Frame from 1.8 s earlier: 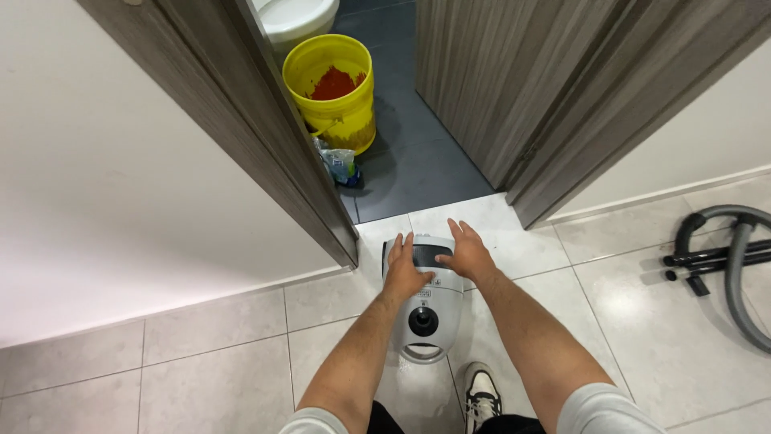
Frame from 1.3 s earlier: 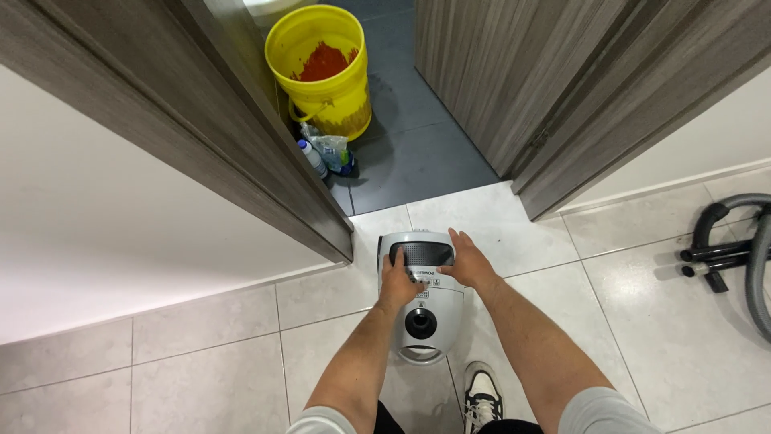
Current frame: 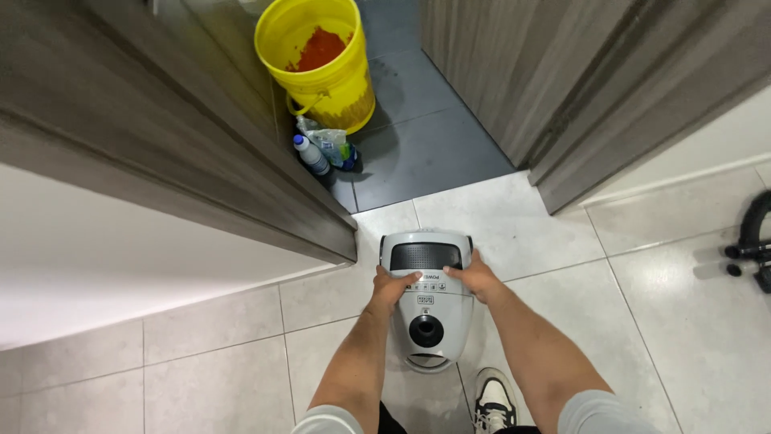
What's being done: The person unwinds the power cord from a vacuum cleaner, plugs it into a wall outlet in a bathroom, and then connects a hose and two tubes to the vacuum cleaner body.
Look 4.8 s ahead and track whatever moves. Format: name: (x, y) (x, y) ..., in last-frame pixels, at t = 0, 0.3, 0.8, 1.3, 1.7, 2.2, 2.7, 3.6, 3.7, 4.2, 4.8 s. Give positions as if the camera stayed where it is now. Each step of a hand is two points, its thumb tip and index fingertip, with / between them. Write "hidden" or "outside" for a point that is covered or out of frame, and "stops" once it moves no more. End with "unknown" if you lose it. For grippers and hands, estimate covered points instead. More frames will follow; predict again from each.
grey and black canister vacuum cleaner: (425, 299) (427, 308) (432, 321) (425, 321) (428, 313) (428, 309) (422, 311) (411, 329) (409, 334) (418, 334) (424, 340)
black power cord with plug: hidden hidden hidden hidden hidden hidden (374, 267) hidden hidden hidden (393, 240)
left hand: (425, 272)/(383, 266) (411, 267)/(383, 274) (394, 272)/(381, 289) (380, 272)/(371, 291) (397, 280)/(372, 286) (393, 310)/(366, 298) (376, 276)/(367, 274) (379, 267)/(369, 260) (380, 269)/(370, 264) (374, 262)/(377, 265) (390, 213)/(388, 201)
right hand: (436, 266)/(469, 250) (456, 262)/(486, 268) (463, 270)/(481, 284) (454, 265)/(475, 282) (454, 283)/(486, 295) (461, 289)/(486, 291) (457, 292)/(479, 291) (446, 296)/(476, 290) (448, 295)/(471, 289) (455, 289)/(472, 277) (469, 297)/(486, 289)

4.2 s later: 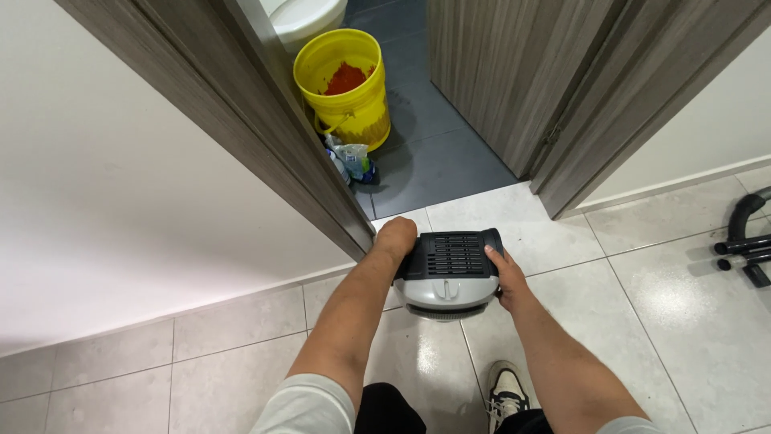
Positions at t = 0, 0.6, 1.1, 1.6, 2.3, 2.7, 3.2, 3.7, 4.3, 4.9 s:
grey and black canister vacuum cleaner: (448, 272) (459, 281) (452, 297) (445, 278) (444, 302) (439, 323) (455, 322) (491, 294) stops
black power cord with plug: hidden (424, 198) (410, 199) (389, 242) (419, 245) (413, 277) (417, 276) (434, 221) (439, 162) (463, 114)
left hand: (402, 236)/(404, 240) (422, 173)/(420, 165) (416, 170)/(407, 161) (398, 239)/(404, 224) (404, 241)/(402, 252) (408, 274)/(407, 280) (415, 272)/(416, 287) (430, 168)/(441, 191) (419, 162)/(453, 183) (452, 201)/(452, 229)
right hand: (478, 238)/(491, 237) (491, 242)/(504, 244) (478, 247)/(496, 247) (487, 245)/(498, 247) (497, 260)/(491, 286) (471, 279)/(483, 308) (481, 285)/(494, 304) (436, 261)/(446, 249) (440, 104)/(436, 124) outside/(477, 12)

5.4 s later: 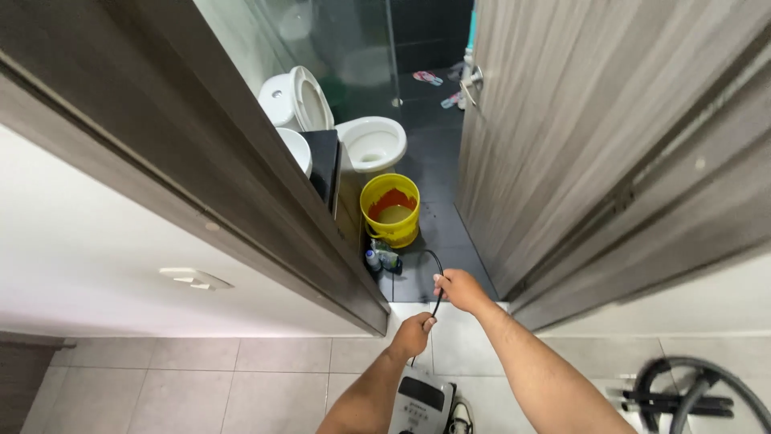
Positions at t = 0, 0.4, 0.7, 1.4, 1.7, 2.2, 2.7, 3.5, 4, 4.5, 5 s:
black power cord with plug: (437, 304) (441, 272) (438, 203) (454, 169) (503, 88) (510, 32) (519, 141) (494, 102) (474, 118) (461, 125) (481, 115)
left hand: (432, 317)/(435, 323) (438, 294)/(442, 299) (423, 229)/(431, 234) (430, 126)/(434, 119) (398, 80)/(395, 81) (460, 113)/(471, 125) (473, 136)/(476, 133) outside (464, 71)/(471, 80) (441, 41)/(447, 55) (483, 24)/(483, 27)
right hand: (436, 278)/(436, 291) (440, 236)/(441, 250) (457, 171)/(449, 173) (469, 160)/(469, 187) (533, 78)/(527, 98) outside outside (449, 185)/(442, 198) (479, 119)/(469, 147) (489, 188)/(482, 216) (499, 82)/(487, 121)

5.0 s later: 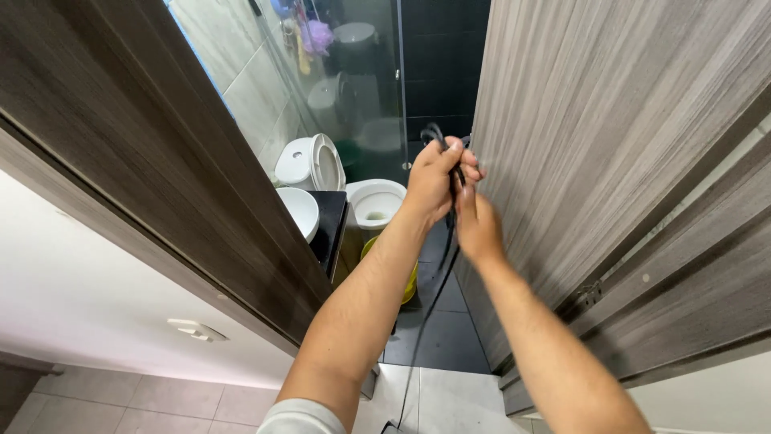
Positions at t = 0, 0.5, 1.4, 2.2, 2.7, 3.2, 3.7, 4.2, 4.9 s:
black power cord with plug: (454, 211) (452, 214) (454, 210) (456, 225) (479, 235) (449, 258) (460, 230) (487, 205) (495, 219)
left hand: (459, 144)/(459, 145) (468, 170)/(465, 171) (446, 140)/(444, 142) (484, 186)/(473, 165) (502, 229)/(502, 211) (466, 179)/(471, 191) (462, 122)/(474, 135) (418, 147)/(420, 156) (422, 156)/(430, 172)
right hand: (469, 189)/(459, 216) (483, 197)/(476, 226) (501, 160)/(496, 194) (506, 112)/(501, 152) (493, 135)/(484, 129) (491, 203)/(489, 231) (435, 270)/(429, 275) (490, 240)/(481, 251) (509, 211)/(493, 225)

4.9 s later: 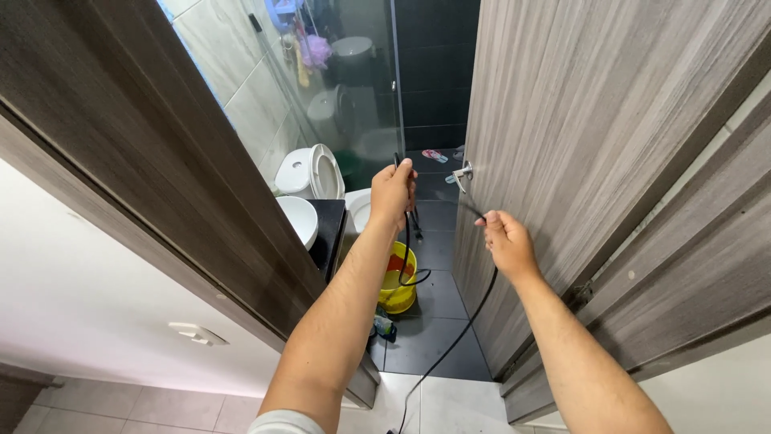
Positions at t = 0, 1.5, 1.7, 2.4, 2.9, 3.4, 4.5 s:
black power cord with plug: (479, 219) (435, 271) (441, 279) (458, 247) (472, 226) (435, 182) (379, 159)
left hand: (408, 161)/(416, 175) (397, 170)/(409, 155) (407, 179)/(417, 170) (398, 174)/(399, 164) (411, 167)/(413, 161) (402, 164)/(400, 157) (326, 148)/(306, 144)
right hand: (493, 211)/(478, 226) (465, 266)/(464, 258) (467, 267)/(463, 255) (458, 257)/(454, 262) (467, 229)/(460, 236) (438, 195)/(436, 194) (332, 117)/(332, 124)

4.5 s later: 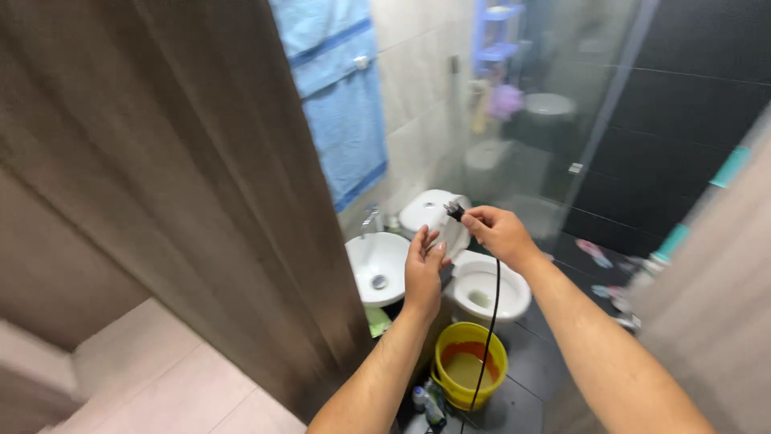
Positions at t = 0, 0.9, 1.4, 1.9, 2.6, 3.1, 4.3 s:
black power cord with plug: (498, 283) (424, 255) (415, 265) (407, 289) (411, 295) (412, 292) (409, 300)
left hand: (440, 245)/(425, 228) (389, 249)/(357, 248) (355, 265)/(339, 275) (341, 280)/(329, 290) (346, 280)/(346, 282) (348, 282)/(342, 283) (328, 301)/(330, 291)
right hand: (464, 214)/(463, 218) (380, 230)/(371, 227) (360, 263)/(349, 263) (338, 285)/(330, 286) (337, 286)/(330, 289) (348, 275)/(341, 279) (341, 290)/(331, 287)

